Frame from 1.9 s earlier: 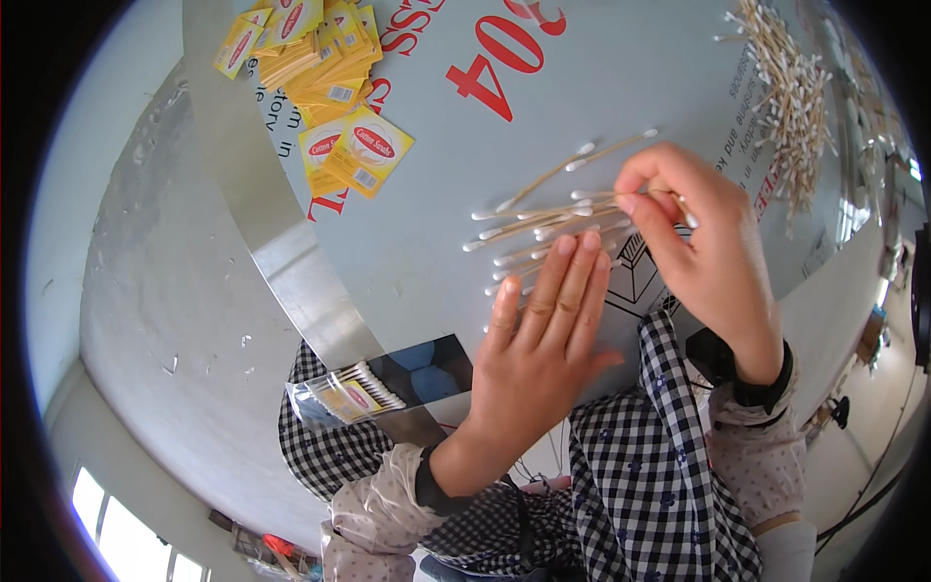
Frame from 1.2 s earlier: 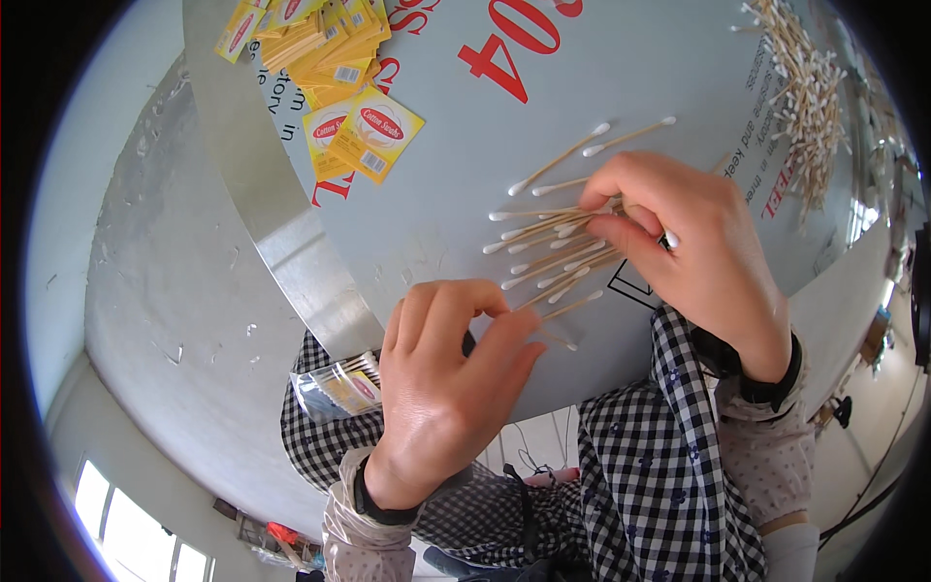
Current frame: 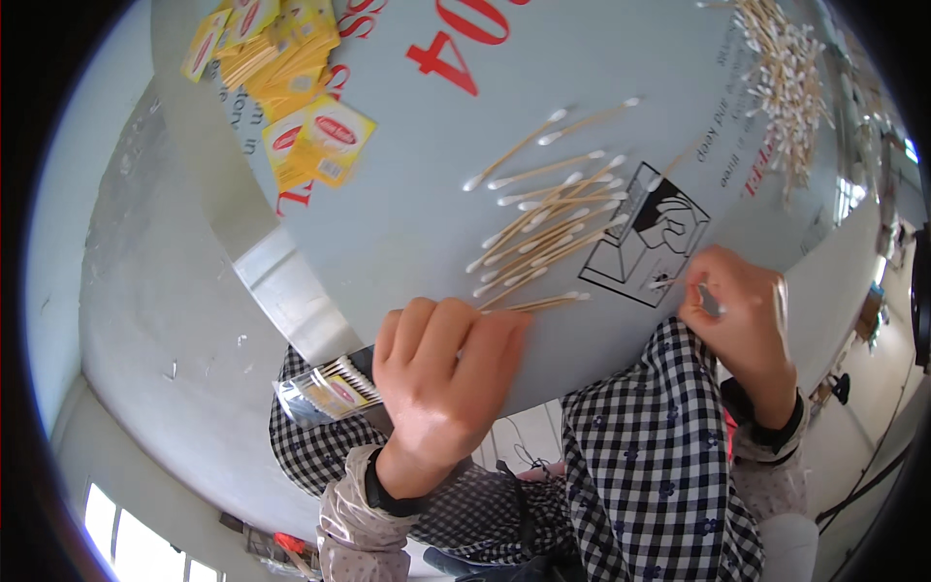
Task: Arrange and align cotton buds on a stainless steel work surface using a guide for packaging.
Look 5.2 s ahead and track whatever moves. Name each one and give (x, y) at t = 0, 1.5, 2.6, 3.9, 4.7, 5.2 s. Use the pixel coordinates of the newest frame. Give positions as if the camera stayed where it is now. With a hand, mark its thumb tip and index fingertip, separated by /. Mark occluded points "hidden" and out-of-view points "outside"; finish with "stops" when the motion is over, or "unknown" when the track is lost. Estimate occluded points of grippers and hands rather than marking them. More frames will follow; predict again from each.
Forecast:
bunch of wooden cotton buds: (550, 230) (546, 225) (550, 231) (536, 256) (533, 254) (526, 246)
single wooden cotton bud: hidden hidden (450, 207) (450, 207) (510, 202) (503, 198)
left hand: (504, 329)/(505, 326) (587, 330)/(516, 242) (597, 328)/(524, 240) (411, 350)/(326, 195) (496, 361)/(377, 172) (582, 345)/(550, 276)
right hand: (697, 287)/(702, 280) (604, 176)/(595, 154) (729, 210)/(713, 190) (651, 206)/(647, 147) (581, 189)/(561, 168) (565, 185)/(536, 167)

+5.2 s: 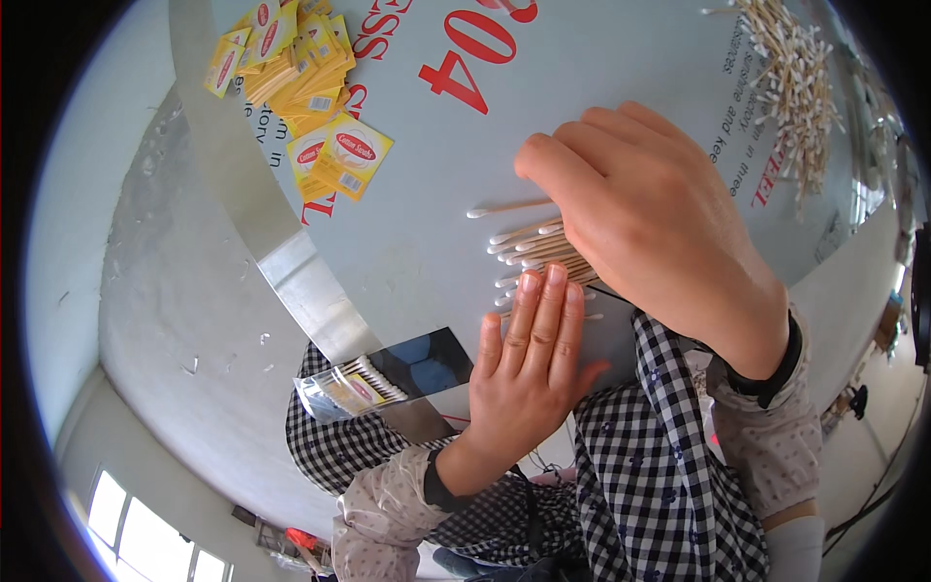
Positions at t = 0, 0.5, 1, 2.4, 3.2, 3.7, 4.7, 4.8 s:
bunch of wooden cotton buds: (547, 253) (551, 227) (553, 219) hidden (564, 208) (564, 208) (558, 235) (558, 229)
single wooden cotton bud: (524, 205) (747, 192) hidden hidden hidden hidden hidden hidden
left hand: (599, 353)/(569, 283) (624, 319)/(563, 233) (629, 300)/(546, 208) unknown
right hand: (583, 195)/(553, 177) (757, 225)/(760, 196) (758, 325)/(761, 316) (611, 191)/(598, 171) (653, 107)/(582, 47) (754, 229)/(697, 137) (606, 354)/(604, 359) (615, 322)/(606, 329)

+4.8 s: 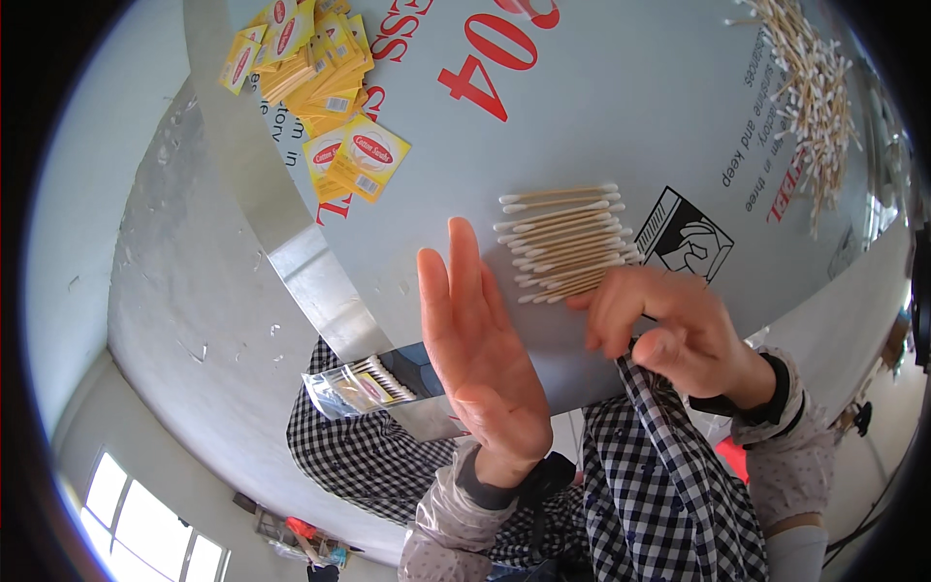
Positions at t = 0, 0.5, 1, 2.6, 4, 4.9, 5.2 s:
bunch of wooden cotton buds: (569, 244) (567, 242) (562, 222) (560, 250) (554, 260) (557, 246) (556, 245)
left hand: (450, 400)/(413, 242) (449, 361)/(409, 186) (669, 342)/(593, 226) (472, 374)/(434, 174) (603, 410)/(599, 365) (618, 360)/(544, 273) unknown
right hand: (625, 349)/(615, 351) (723, 250)/(657, 135) (810, 252)/(730, 128) (748, 250)/(621, 113) (703, 277)/(691, 255) (653, 305)/(636, 297) (651, 307)/(634, 300)

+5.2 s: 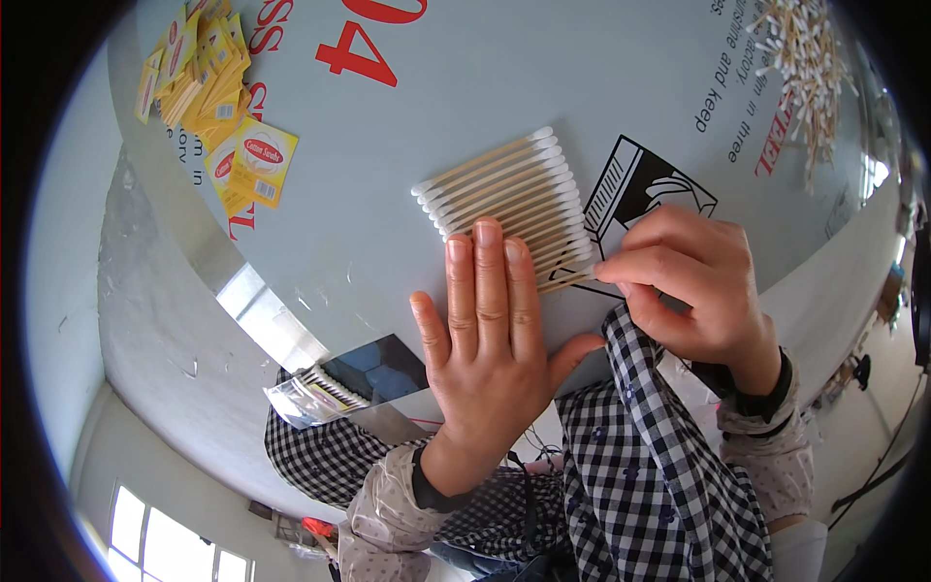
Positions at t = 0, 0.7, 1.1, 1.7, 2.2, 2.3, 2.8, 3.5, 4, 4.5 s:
bunch of wooden cotton buds: (514, 208) (519, 209) (520, 210) (521, 210) (525, 212) (523, 212) (523, 219) (541, 247) (543, 250) hidden
single wooden cotton bud: hidden hidden hidden hidden hidden hidden hidden (516, 168) (524, 175) (536, 169)
small set of four cotton buds: hidden hidden hidden hidden hidden hidden (494, 165) (503, 144) (515, 136) (515, 136)
right hand: (632, 270)/(610, 263) (625, 248)/(608, 239) (620, 246)/(602, 236) (624, 223)/(604, 206) (624, 208)/(596, 189) (621, 203)/(593, 187) (618, 192)/(585, 180) (595, 141)/(573, 128) (603, 154)/(595, 130) (627, 162)/(610, 142)

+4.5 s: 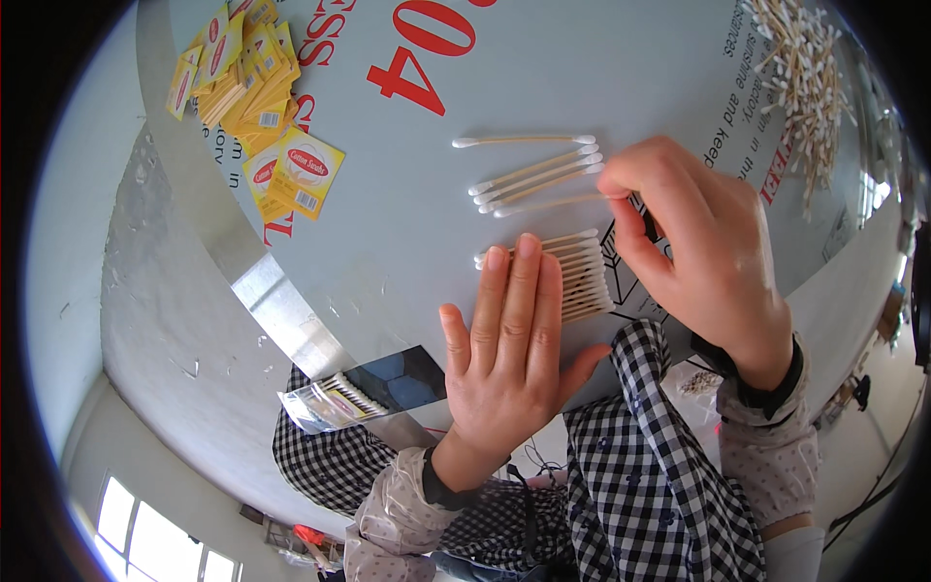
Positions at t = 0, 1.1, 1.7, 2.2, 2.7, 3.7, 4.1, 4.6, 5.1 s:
bunch of wooden cotton buds: hidden (555, 277) (553, 272) (554, 275) (561, 276) (542, 286) (553, 285) (540, 295) (551, 292)
single wooden cotton bud: (553, 202) (737, 223) hidden hidden hidden hidden hidden hidden hidden
right hand: (635, 197)/(622, 181) (696, 242)/(679, 236) (689, 223)/(656, 233) (612, 231)/(612, 234) (615, 251)/(611, 245) (773, 214)/(777, 202) (740, 217)/(744, 200) (595, 241)/(577, 237) (802, 297)/(789, 317)

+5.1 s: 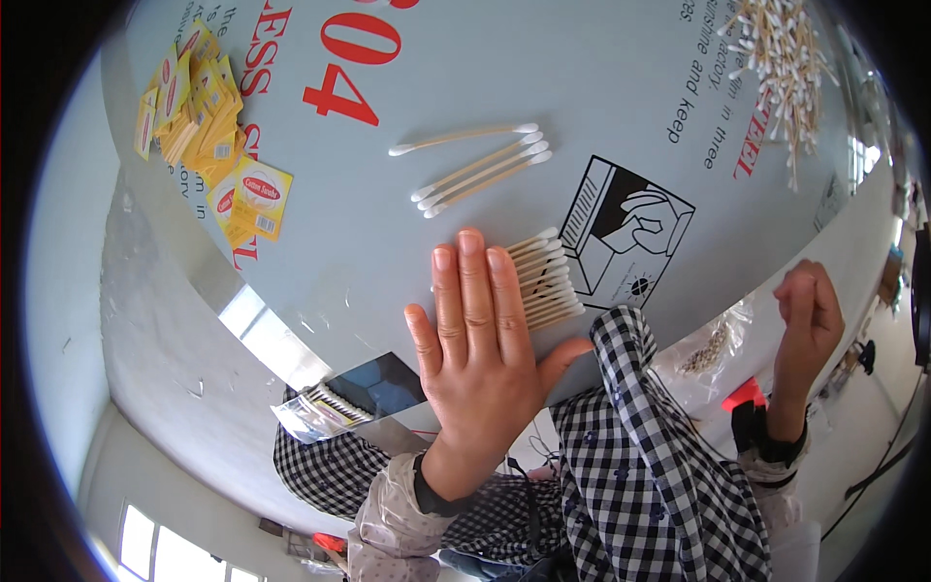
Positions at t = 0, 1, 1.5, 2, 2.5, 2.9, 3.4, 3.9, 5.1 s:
bunch of wooden cotton buds: (524, 285) (529, 264) (529, 264) (533, 263) (530, 267) (537, 260) stops
left hand: (590, 333)/(490, 250) (602, 320)/(474, 223) (601, 319)/(475, 224) (599, 316)/(475, 224) (589, 344)/(474, 256) unknown
right hand: (797, 272)/(784, 292) (630, 280)/(615, 264) (625, 298)/(595, 281) (640, 299)/(618, 280) (635, 296)/(616, 279) (635, 269)/(601, 250) (633, 258)/(603, 242) (638, 259)/(612, 251) (604, 246)/(599, 235)

